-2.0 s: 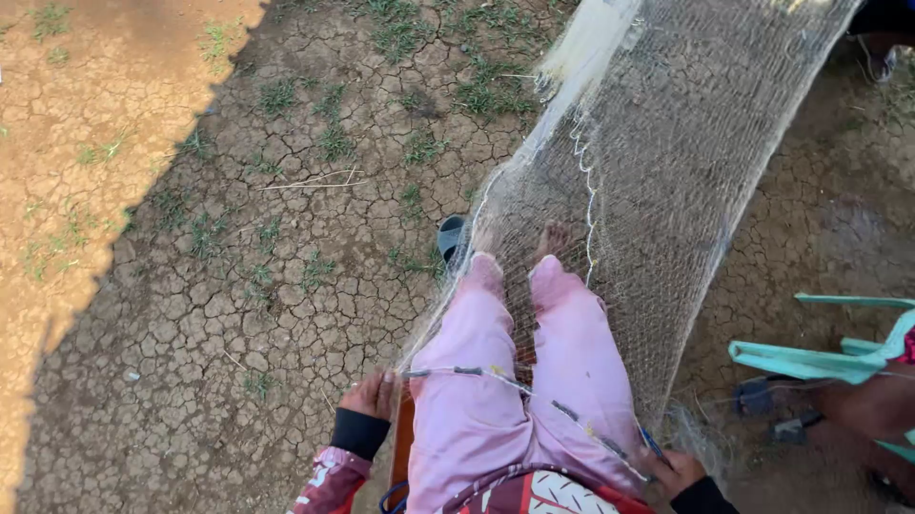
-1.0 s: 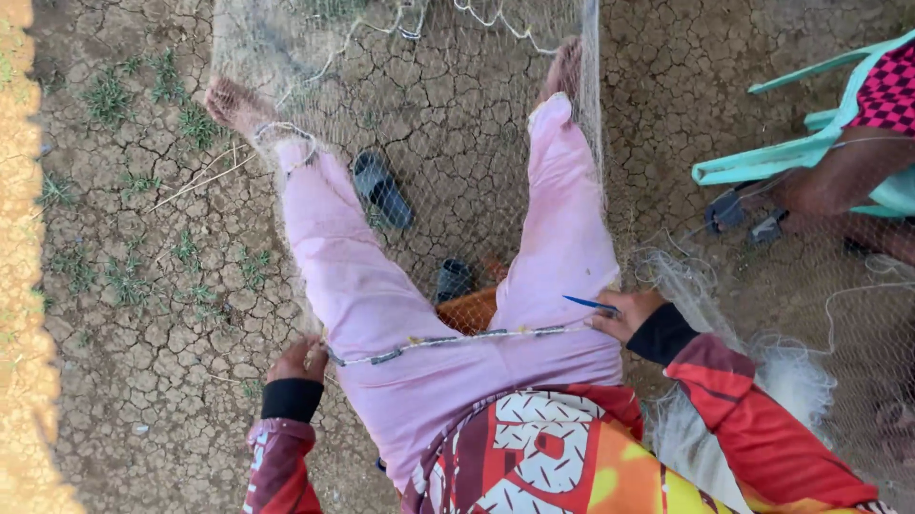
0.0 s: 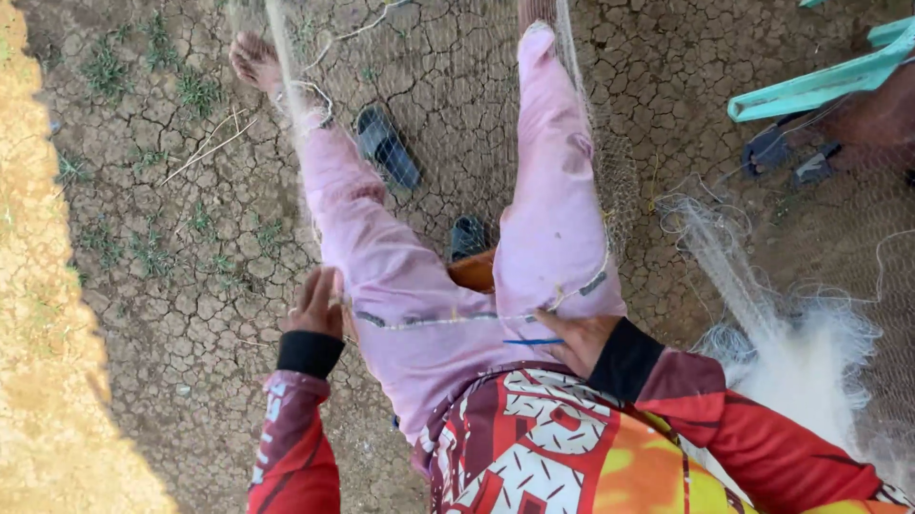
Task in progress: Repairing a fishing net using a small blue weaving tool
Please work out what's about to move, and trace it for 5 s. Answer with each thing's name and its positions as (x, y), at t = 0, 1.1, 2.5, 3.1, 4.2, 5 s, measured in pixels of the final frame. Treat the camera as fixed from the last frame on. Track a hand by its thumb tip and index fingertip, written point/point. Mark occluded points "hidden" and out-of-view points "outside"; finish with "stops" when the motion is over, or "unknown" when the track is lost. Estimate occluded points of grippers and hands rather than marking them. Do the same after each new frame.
small blue netting needle: (535, 341) (366, 348) (414, 338) (419, 387) hidden (539, 274)
fishing net with weighted rope edge: (436, 157) (454, 159) (448, 173) (457, 179) (473, 176) (463, 156)
left hand: (337, 309)/(333, 268) (366, 362)/(387, 352) (401, 352)/(401, 329) (428, 394)/(426, 374) (487, 257)/(489, 270) (524, 283)/(531, 265)
right hand: (557, 350)/(537, 311) (500, 266)/(514, 224) (602, 275)/(599, 257) (488, 258)/(481, 256) (500, 284)/(495, 283) (512, 316)/(504, 313)

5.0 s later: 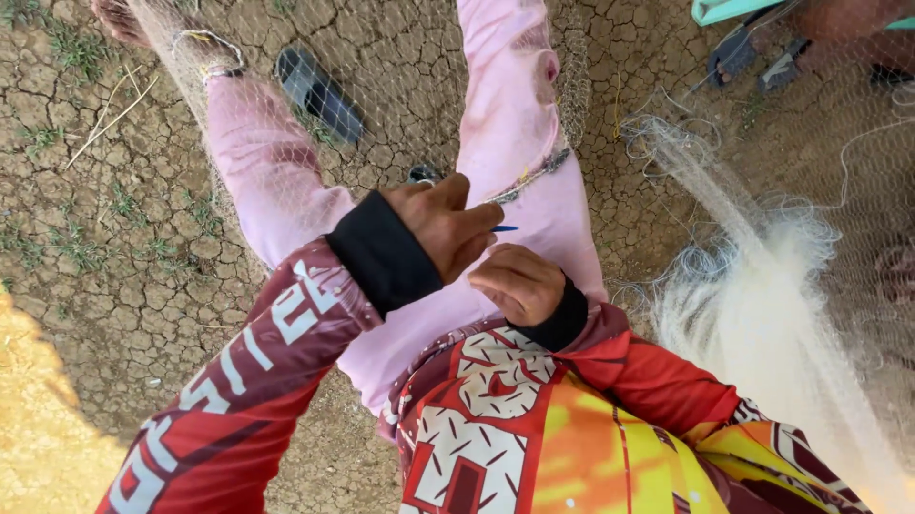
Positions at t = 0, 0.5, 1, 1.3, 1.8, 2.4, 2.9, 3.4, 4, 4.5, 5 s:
small blue netting needle: (499, 228) (713, 370) (787, 455) (715, 404) (470, 264) (512, 434) (535, 358) (550, 352) (572, 344) (482, 253) (478, 254)
fishing net with weighted rope edge: (400, 100) (388, 108) (389, 118) (393, 118) (389, 116) (393, 123) (399, 130) (397, 135) (392, 118) (405, 112) (400, 109)
left hand: (483, 240)/(491, 218) (672, 359)/(691, 345) (743, 463)/(762, 447) (676, 402)/(693, 411) (456, 266)/(450, 268) (514, 425)/(531, 408) (524, 376)/(526, 349) (519, 375)/(526, 354) (540, 354)/(557, 336) (457, 247)/(453, 231) (456, 256)/(457, 238)
right hand: (476, 275)/(467, 274) (509, 255)/(507, 241) (495, 252)/(499, 225) (500, 236)/(489, 233) (501, 257)/(494, 265) (493, 241)/(486, 250) (497, 253)/(493, 259) (513, 260)/(500, 254) (508, 280)/(521, 224) (517, 259)/(515, 214) (498, 261)/(511, 218)

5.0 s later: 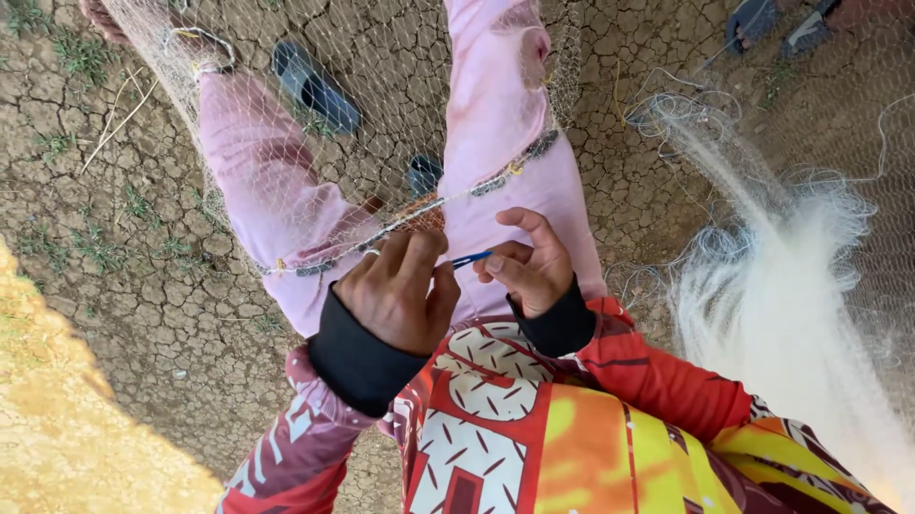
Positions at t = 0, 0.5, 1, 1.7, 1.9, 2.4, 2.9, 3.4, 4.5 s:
small blue netting needle: (463, 261) (503, 235) (387, 331) (448, 277) hidden hidden hidden hidden (776, 397)
fishing net with weighted rope edge: (383, 114) (382, 115) (383, 122) (403, 126) (413, 116) (428, 115) (442, 117) (442, 116) (326, 108)
left hand: (442, 264)/(441, 246) (485, 247)/(491, 234) (430, 337)/(420, 313) (432, 270)/(415, 276) (448, 233)/(443, 241) (454, 234)/(445, 232) (447, 230)/(444, 223) (452, 237)/(450, 228) (727, 390)/(748, 376)
right hand: (492, 263)/(505, 217) (475, 256)/(494, 218) (473, 273)/(486, 232) (462, 312)/(455, 307) (460, 316)/(450, 310) (460, 312)/(450, 307) (464, 308)/(454, 309) (459, 310)/(456, 313) (481, 273)/(476, 246)

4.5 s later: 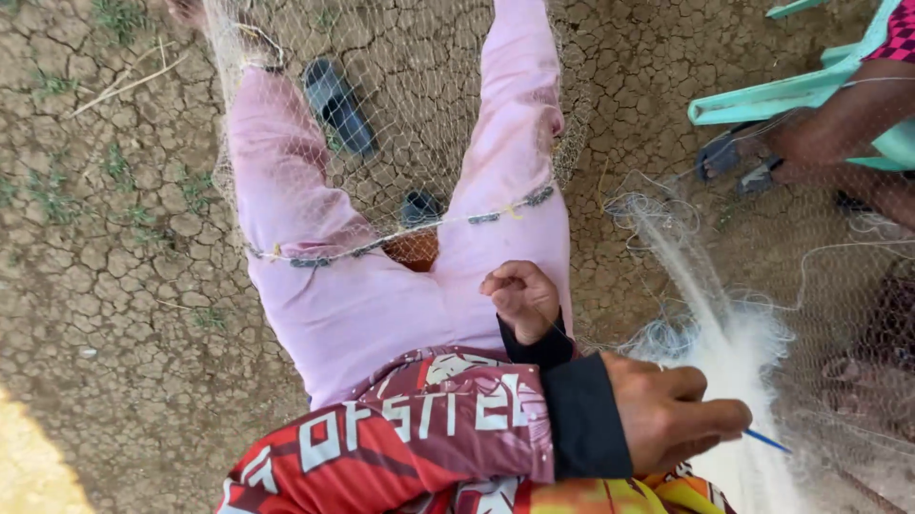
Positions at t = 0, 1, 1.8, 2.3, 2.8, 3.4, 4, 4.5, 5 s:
small blue netting needle: (761, 438) (492, 279) (487, 274) (494, 277) (646, 423) (685, 472) (730, 437) (530, 262) (514, 254)
fishing net with weighted rope edge: (407, 121) (419, 134) (419, 135) (420, 137) (432, 147) (431, 143) (423, 134) (428, 134) (436, 137)
left hand: (719, 429)/(740, 417) (486, 289)/(478, 280) (486, 278)/(467, 288) (492, 278)/(490, 266) (626, 419)/(635, 409) (665, 477)/(657, 485) (709, 445)/(717, 459) (504, 262)/(504, 254) (490, 256)/(491, 258)
right hand: (499, 299)/(499, 274) (534, 280)/(526, 281) (521, 267)/(515, 270) (520, 273)/(513, 274) (508, 286)/(502, 286) (530, 284)/(522, 283) (526, 305)/(550, 267) (525, 260)/(530, 238) (511, 264)/(531, 245)

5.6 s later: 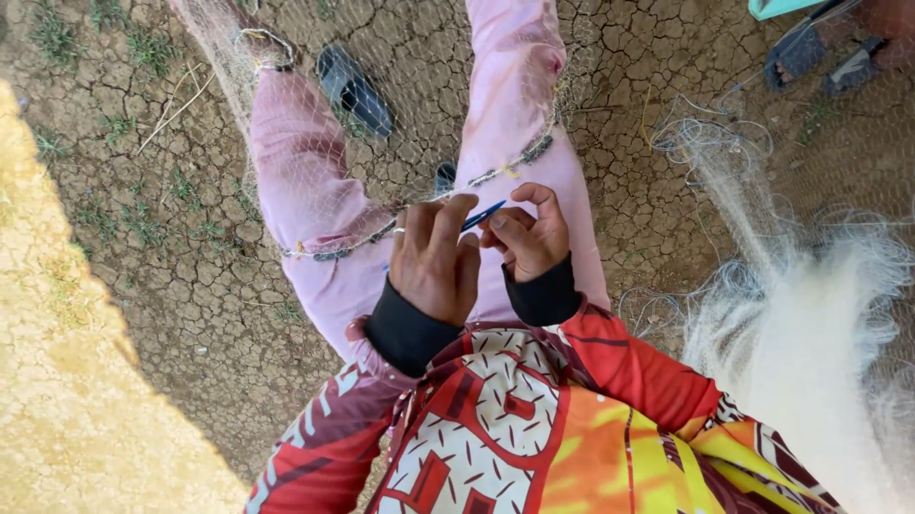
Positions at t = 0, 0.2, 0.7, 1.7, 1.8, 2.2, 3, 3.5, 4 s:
small blue netting needle: (479, 217) (474, 213) (525, 194) (459, 313) (456, 310) (448, 303) (472, 297) (487, 290) (496, 294)
fishing net with weighted rope edge: (407, 114) (405, 117) (416, 119) (411, 120) (411, 120) (409, 119) (397, 167) (380, 188) (373, 185)
left hand: (472, 241)/(483, 200) (482, 228)/(473, 183) (527, 202)/(524, 187) (465, 323)/(475, 317) (463, 320)/(474, 317) (458, 308)/(469, 312) (452, 304)/(455, 286) (476, 292)/(472, 285) (482, 298)/(484, 287)
right hand: (497, 218)/(517, 198) (496, 213)/(520, 196) (517, 203)/(519, 202) (519, 199)/(527, 195) (536, 162)/(549, 161) (563, 128)/(560, 126) (590, 266)/(583, 259) (584, 258)/(579, 254) (573, 258)/(565, 256)

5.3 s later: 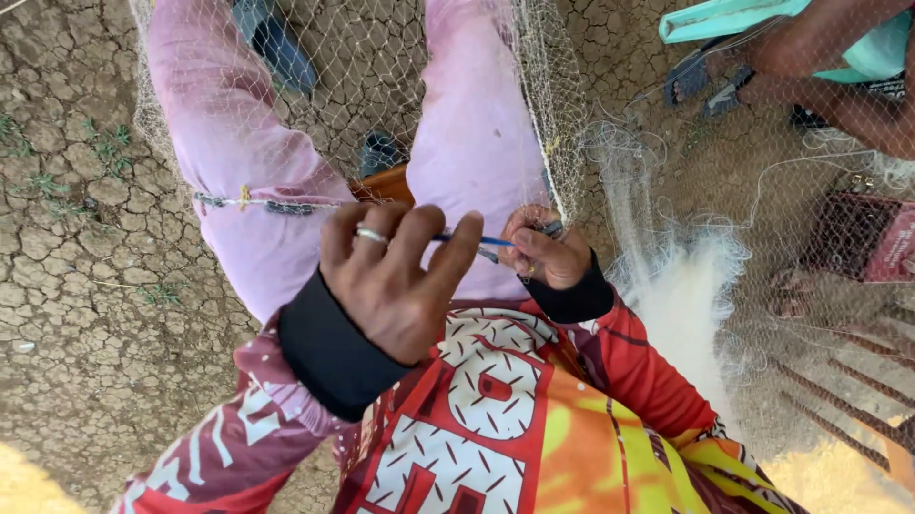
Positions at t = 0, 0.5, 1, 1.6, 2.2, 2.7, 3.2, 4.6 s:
small blue netting needle: (483, 240) (496, 264) (508, 286) (484, 253) (478, 229) (533, 408) (430, 299) (443, 200)
fishing net with weighted rope edge: (375, 107) (391, 106) (393, 102) (394, 102) (395, 103) (395, 105) (391, 108) (401, 100)
left hand: (445, 244)/(469, 206) (487, 267)/(476, 260) (492, 271)/(505, 245) (463, 244)/(480, 207) (453, 226)/(455, 197) (565, 386)/(568, 346) (444, 306)/(449, 265) (421, 194)/(431, 186)
right hand: (523, 239)/(518, 236) (521, 238)/(518, 237) (523, 235)/(515, 237) (526, 233)/(520, 236) (525, 234)/(518, 235) (515, 233)/(508, 238) (517, 231)/(512, 233) (515, 217)/(509, 218)

